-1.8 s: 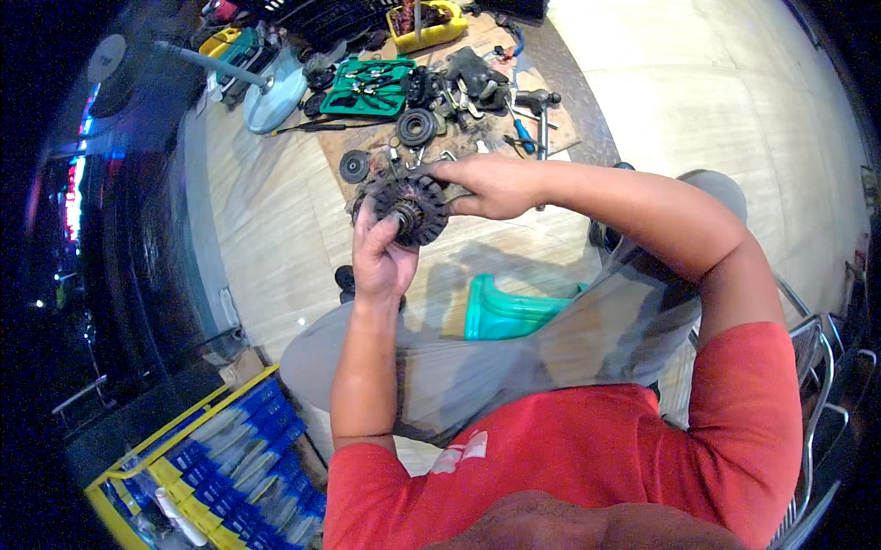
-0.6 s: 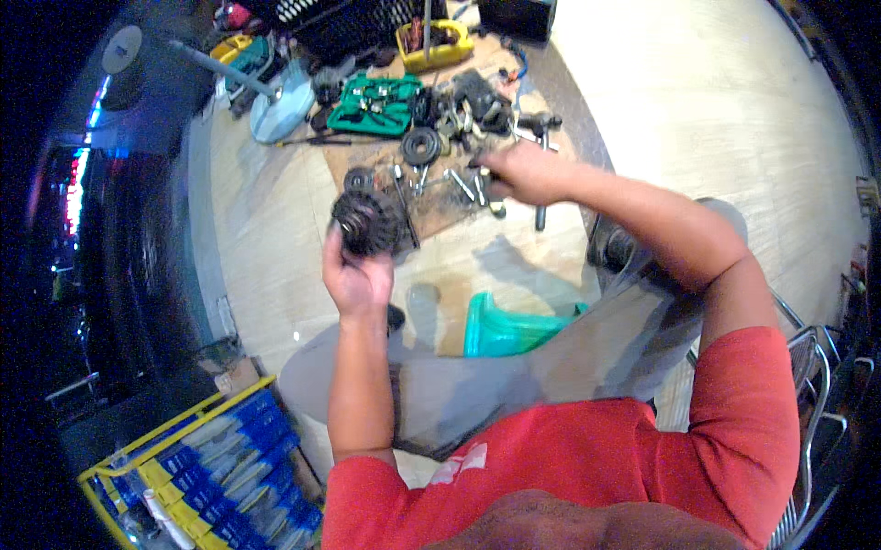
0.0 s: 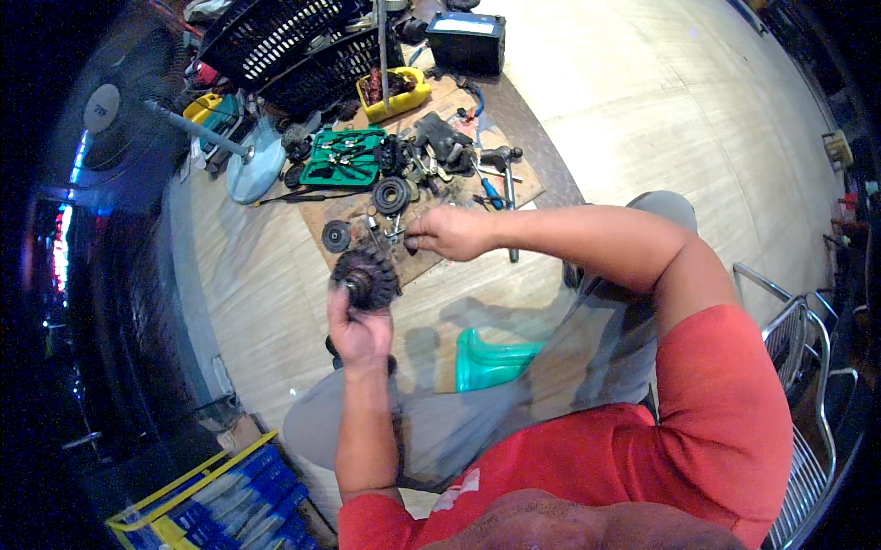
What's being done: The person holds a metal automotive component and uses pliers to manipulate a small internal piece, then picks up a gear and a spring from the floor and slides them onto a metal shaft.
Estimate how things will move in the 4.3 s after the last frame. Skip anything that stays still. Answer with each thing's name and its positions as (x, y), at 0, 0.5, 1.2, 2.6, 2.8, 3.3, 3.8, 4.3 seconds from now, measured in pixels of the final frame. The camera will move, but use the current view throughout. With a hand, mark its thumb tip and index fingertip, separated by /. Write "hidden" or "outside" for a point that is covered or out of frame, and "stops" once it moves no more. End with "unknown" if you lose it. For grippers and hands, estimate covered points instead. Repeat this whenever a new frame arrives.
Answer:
dark slotted motor armature with shaft: (363, 279) (333, 291) (377, 283) (348, 278) (374, 283) (343, 288) (287, 294) (336, 283)
left hand: (336, 289)/(347, 258) (297, 306)/(313, 273) (353, 292)/(361, 260) (320, 288)/(331, 258) (354, 287)/(356, 254) (308, 299)/(324, 269) (254, 317)/(267, 280) (299, 294)/(315, 263)
right hand: (411, 248)/(415, 246) (489, 177)/(480, 175) (464, 239)/(427, 200) (474, 218)/(461, 204) (467, 283)/(432, 250) (438, 235)/(444, 228) (499, 170)/(501, 162) (521, 207)/(489, 172)

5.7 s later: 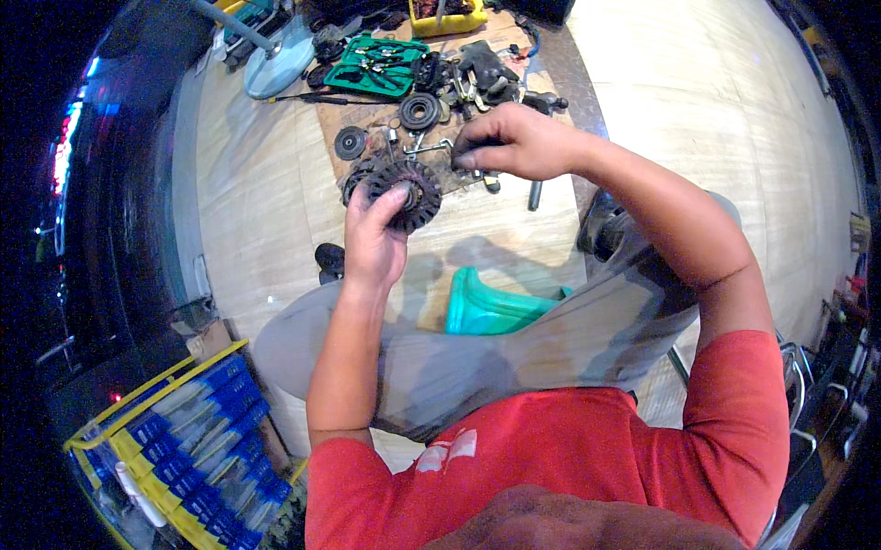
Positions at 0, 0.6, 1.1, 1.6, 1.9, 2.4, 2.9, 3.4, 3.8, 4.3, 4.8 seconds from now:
dark slotted motor armature with shaft: (405, 195) (354, 176) (412, 188) (340, 179) (356, 181) (429, 195) (416, 197) (351, 175) (409, 189) (363, 186) (364, 185)
left hand: (399, 190)/(397, 163) (318, 181)/(340, 151) (381, 188)/(398, 161) (293, 191)/(321, 158) (308, 190)/(335, 158) (414, 198)/(416, 162) (409, 191)/(404, 164) (319, 180)/(338, 152) (393, 191)/(393, 157) (329, 191)/(347, 161) (322, 194)/(347, 161)
right hand: (468, 166)/(464, 159) (491, 131)/(490, 127) (473, 199)/(450, 173) (523, 117)/(518, 112) (555, 101)/(550, 99) (492, 198)/(458, 148) (475, 163)/(463, 154) (503, 149)/(503, 145) (477, 206)/(462, 170) (491, 148)/(495, 144) (569, 93)/(561, 84)

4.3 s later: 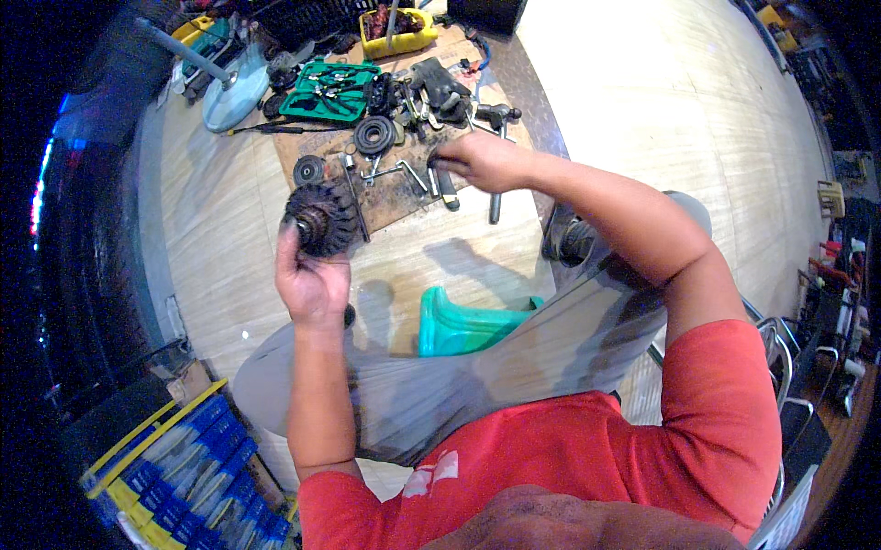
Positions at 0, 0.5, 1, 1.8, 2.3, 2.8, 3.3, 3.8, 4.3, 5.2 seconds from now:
dark slotted motor armature with shaft: (319, 220) (321, 219) (398, 230) (390, 226) (322, 212) (303, 215) (369, 227) (360, 229) (393, 230) (314, 226)
left hand: (286, 228)/(302, 195) (280, 232)/(301, 196) (386, 238)/(381, 197) (389, 223)/(379, 193) (301, 209)/(310, 187) (268, 223)/(289, 188) (348, 233)/(355, 196) (326, 243)/(338, 203) (384, 235)/(378, 196) (269, 243)/(299, 190)
right hand: (443, 168)/(447, 164) (518, 103)/(510, 95) (447, 236)/(412, 188) (431, 182)/(432, 175) (448, 202)/(453, 196) (488, 131)/(483, 129) (429, 226)/(416, 198) (455, 172)/(452, 163) (478, 119)/(474, 112) (503, 104)/(497, 91)

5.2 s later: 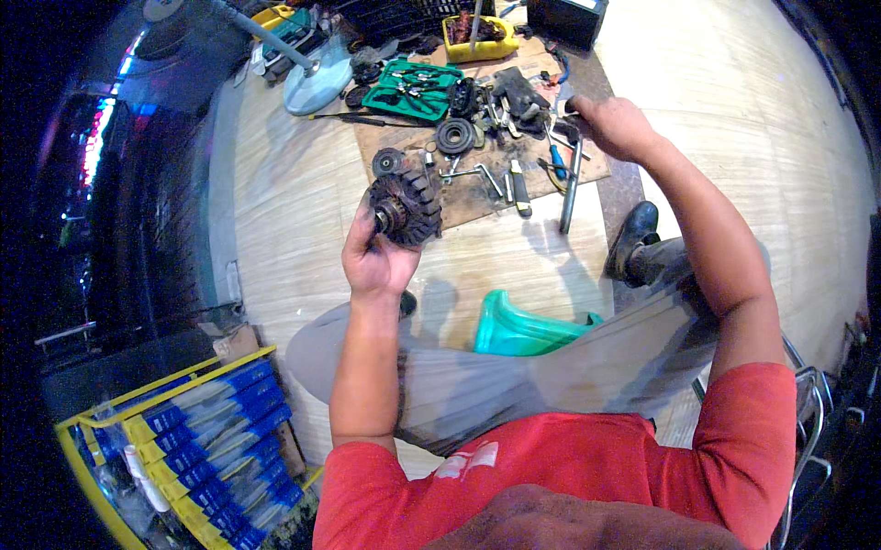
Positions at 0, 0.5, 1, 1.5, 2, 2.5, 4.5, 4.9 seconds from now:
dark slotted motor armature with shaft: (403, 208) (394, 208) (488, 235) (467, 235) (477, 227) (426, 204) (429, 209) (441, 208)
left hand: (358, 216)/(392, 172) (347, 218)/(379, 181) (468, 240)/(474, 197) (451, 245)/(456, 196) (473, 233)/(468, 192) (402, 200)/(420, 179) (413, 202)/(423, 185) (420, 200)/(437, 180)
right hand: (588, 119)/(583, 106) (711, 76)/(711, 78) (551, 180)/(542, 155) (500, 217)/(510, 227) (519, 201)/(517, 195) (532, 225)/(537, 221) (522, 222)/(531, 216) (542, 193)/(547, 191)

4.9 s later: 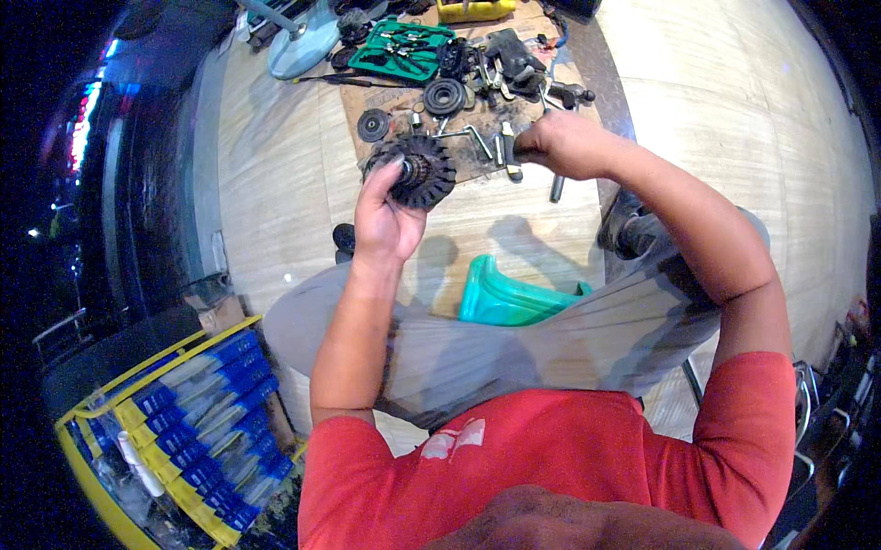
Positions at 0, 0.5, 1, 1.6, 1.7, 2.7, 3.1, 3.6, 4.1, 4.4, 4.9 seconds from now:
dark slotted motor armature with shaft: (417, 172) (436, 186) (367, 163) (335, 156) (336, 153) (327, 162) (430, 186) (457, 182) (452, 156) stops
left hand: (393, 164)/(413, 143) (435, 171)/(432, 160) (348, 149)/(362, 136) (311, 153)/(323, 136) (312, 152)/(325, 135) (294, 172)/(311, 141) (433, 175)/(426, 165) (458, 163)/(453, 164) (455, 146)/(431, 137) (462, 108)/(442, 78) (323, 104)/(340, 86)
right hand: (527, 157)/(533, 155) (561, 76)/(560, 72) (565, 158)/(569, 155) (535, 173)/(538, 169) (537, 158)/(539, 156) (596, 87)/(596, 84) (616, 88)/(618, 89) (630, 95)/(630, 95) (602, 96)/(614, 104) (592, 88)/(600, 98) (550, 120)/(557, 121)

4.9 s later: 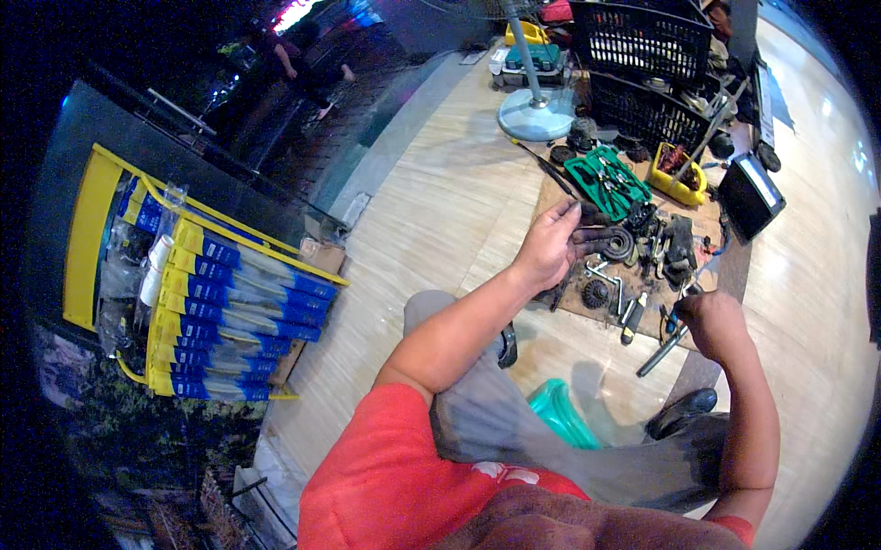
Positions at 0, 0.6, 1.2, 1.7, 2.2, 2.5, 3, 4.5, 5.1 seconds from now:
left hand: (577, 205)/(595, 203) (657, 287)/(660, 289) (662, 300)/(660, 298) (683, 282)/(691, 277) (682, 276)/(685, 277) (674, 266)/(677, 265) (659, 269)/(663, 265) (682, 289)/(684, 284) (689, 285)/(695, 283)
right hand: (689, 315)/(692, 318) (661, 270)/(659, 261) (672, 283)/(669, 282) (702, 265)/(707, 270) (715, 253)/(722, 254) (707, 241)/(710, 253) (695, 228)/(698, 242) (703, 247)/(699, 248) (723, 238)/(719, 240)

